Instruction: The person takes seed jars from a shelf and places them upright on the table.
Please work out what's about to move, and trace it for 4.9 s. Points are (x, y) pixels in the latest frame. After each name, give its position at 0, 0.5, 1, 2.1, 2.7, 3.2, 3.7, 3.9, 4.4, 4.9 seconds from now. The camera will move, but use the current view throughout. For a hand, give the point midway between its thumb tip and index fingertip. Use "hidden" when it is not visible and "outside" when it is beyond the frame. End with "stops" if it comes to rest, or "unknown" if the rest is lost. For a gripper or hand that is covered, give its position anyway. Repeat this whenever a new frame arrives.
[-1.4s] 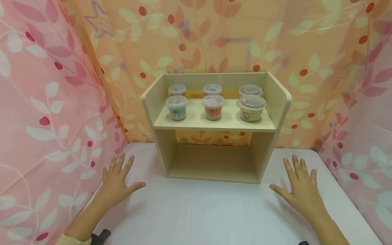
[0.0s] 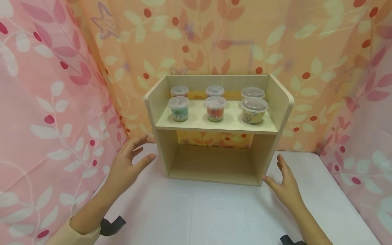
seed jar with teal label: (179, 109) (179, 109) (179, 109) (179, 109) (178, 109) (170, 132) (172, 161) (173, 169) (177, 180) (179, 182)
left hand: (150, 147) (161, 124) (170, 101) (179, 99) (177, 99) (169, 125) (172, 159) (173, 167) (177, 178) (179, 181)
right hand: (272, 167) (270, 167) (263, 170) (259, 176) stops

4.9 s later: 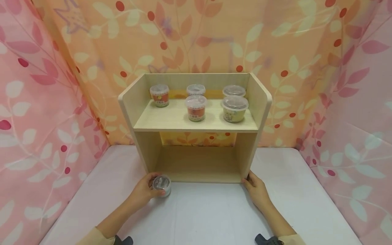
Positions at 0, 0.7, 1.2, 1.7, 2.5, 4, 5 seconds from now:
seed jar with red label: (160, 95) (160, 95) (160, 95) (160, 95) (161, 95) (157, 105) (142, 191)
left hand: (161, 185) (162, 181) (165, 157) (162, 100) (159, 76) (155, 96) (145, 187)

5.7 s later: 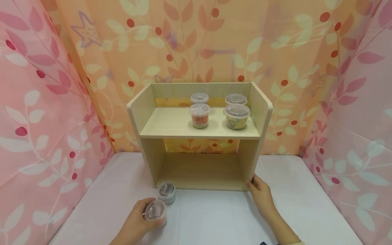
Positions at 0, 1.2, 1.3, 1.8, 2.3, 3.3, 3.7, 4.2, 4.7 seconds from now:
seed jar with orange-red label: (200, 116) (200, 116) (200, 116) (200, 116) (200, 116) (200, 116) (199, 116) (195, 113) (186, 127)
left hand: (158, 212) (160, 211) (158, 207) (159, 173) (173, 124) (194, 105) (199, 109) (195, 105) (186, 120)

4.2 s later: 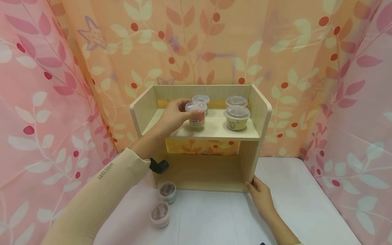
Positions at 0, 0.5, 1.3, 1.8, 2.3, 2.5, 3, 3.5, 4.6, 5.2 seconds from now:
seed jar with orange-red label: (196, 114) (187, 127) (195, 163) (198, 176) (198, 185) (198, 187) (199, 191) stops
left hand: (196, 106) (187, 120) (194, 160) (199, 174) (200, 184) (199, 186) (200, 190) (200, 186) (201, 82) (203, 96)

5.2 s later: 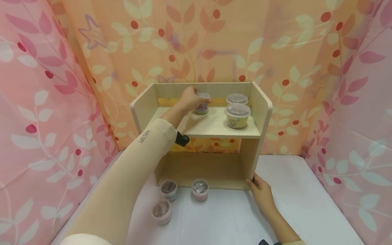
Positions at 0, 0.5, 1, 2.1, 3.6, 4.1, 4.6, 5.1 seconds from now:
seed jar with purple label: (202, 103) (202, 104) (201, 102) (189, 100) (194, 177) (195, 197) (196, 207) (196, 209)
left hand: (203, 94) (202, 96) (201, 94) (190, 92) (196, 176) (198, 197) (198, 206) (199, 208)

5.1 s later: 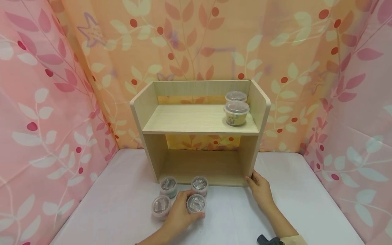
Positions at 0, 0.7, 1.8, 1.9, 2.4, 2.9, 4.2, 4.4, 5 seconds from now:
wide seed jar with yellow label: (236, 113) (236, 113) (236, 113) (236, 113) (236, 114) (236, 114) (231, 108) (229, 114) (231, 148)
left hand: (198, 205) (198, 186) (227, 95) (229, 94) (233, 101) (235, 104) (230, 100) (227, 105) (230, 143)

